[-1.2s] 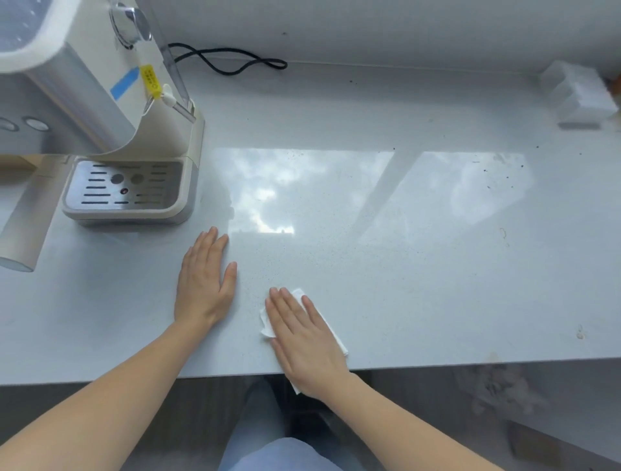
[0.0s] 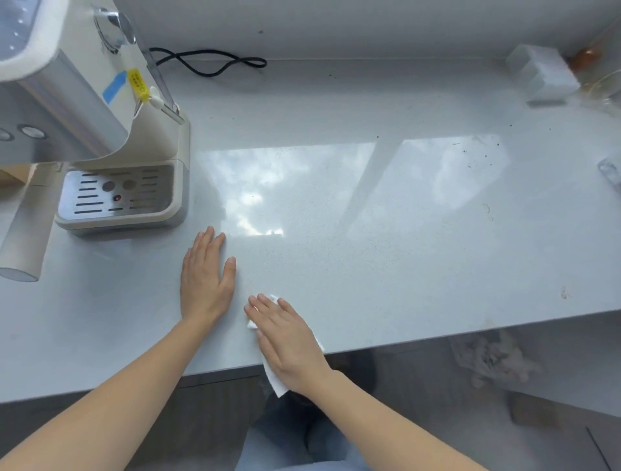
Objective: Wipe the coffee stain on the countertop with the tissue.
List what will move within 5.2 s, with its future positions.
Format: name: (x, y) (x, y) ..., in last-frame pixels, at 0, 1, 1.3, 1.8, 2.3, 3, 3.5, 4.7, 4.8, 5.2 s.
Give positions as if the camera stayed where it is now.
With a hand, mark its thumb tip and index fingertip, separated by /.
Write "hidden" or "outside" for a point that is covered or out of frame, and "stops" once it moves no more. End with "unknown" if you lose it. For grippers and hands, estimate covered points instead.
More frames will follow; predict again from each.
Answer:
white paper tissue: (279, 347) (375, 285) (364, 274) (344, 288) (224, 266) (218, 281) (329, 250) (375, 293) (317, 257) (223, 214)
left hand: (229, 257)/(222, 235) (344, 280)/(358, 281) (334, 272)/(342, 262) (331, 275)/(321, 264) (219, 289)/(231, 253) (253, 290)/(224, 259) (357, 273)/(342, 235) (380, 330)/(388, 292) (329, 291)/(328, 252) (248, 228)/(223, 202)
right hand: (260, 326)/(246, 301) (402, 263)/(374, 276) (387, 277)/(374, 272) (362, 283)/(364, 276) (413, 247)/(409, 227) (414, 242)/(417, 218) (427, 237)/(432, 214) stops

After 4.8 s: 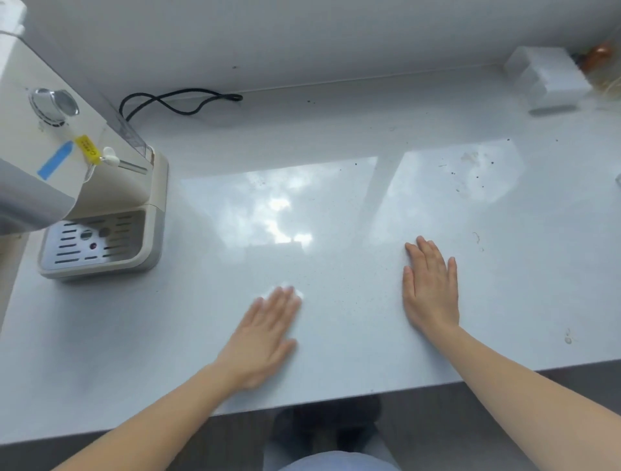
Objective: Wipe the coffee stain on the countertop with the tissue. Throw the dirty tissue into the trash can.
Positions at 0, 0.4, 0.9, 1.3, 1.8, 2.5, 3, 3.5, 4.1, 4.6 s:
white paper tissue: (281, 300) (194, 255) (332, 249) (365, 274) (410, 309) (349, 378) (275, 391) (354, 468) (351, 433) (344, 432)
left hand: (292, 336)/(293, 294) (219, 268)/(195, 242) (335, 274)/(339, 240) (363, 215)/(365, 185) (418, 359)/(442, 321) (336, 413)/(369, 386) (238, 409)/(282, 384) (352, 462)/(359, 443) (351, 417)/(371, 437) (338, 417)/(346, 442)
right hand: (411, 269)/(411, 245) (406, 269)/(409, 244) (410, 277)/(409, 243) (419, 270)/(431, 234) (433, 268)/(457, 233) (413, 371)/(436, 336) (365, 423)/(386, 391) (354, 447)/(356, 442) (354, 445)/(351, 431) (347, 436)/(346, 441)

